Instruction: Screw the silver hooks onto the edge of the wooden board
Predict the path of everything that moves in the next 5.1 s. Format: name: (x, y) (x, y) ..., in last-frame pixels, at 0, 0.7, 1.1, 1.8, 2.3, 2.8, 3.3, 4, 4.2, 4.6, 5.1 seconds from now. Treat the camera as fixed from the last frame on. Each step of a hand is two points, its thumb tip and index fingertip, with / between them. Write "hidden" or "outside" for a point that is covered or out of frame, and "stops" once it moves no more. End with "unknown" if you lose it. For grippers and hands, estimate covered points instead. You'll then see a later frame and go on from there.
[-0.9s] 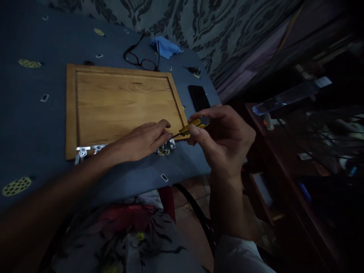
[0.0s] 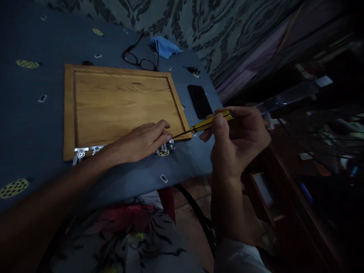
yellow and black screwdriver: (202, 125) (197, 125) (196, 129) (195, 128) (190, 129) (205, 128) (201, 127) (197, 127) (197, 128) (195, 132) (195, 133)
right hand: (214, 113)/(218, 115) (205, 119)/(206, 103) (195, 121)/(210, 120) (197, 122)/(206, 118) (183, 124)/(193, 121) (221, 115)/(221, 124) (209, 116)/(211, 120) (206, 124)/(209, 102) (206, 126)/(206, 103) (196, 128)/(200, 122) (199, 131)/(198, 120)

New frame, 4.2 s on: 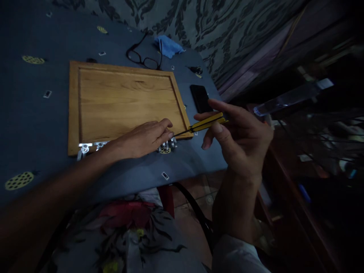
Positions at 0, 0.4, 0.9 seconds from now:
right hand: (209, 124)/(211, 101) (200, 125)/(203, 119) (202, 128)/(202, 117)

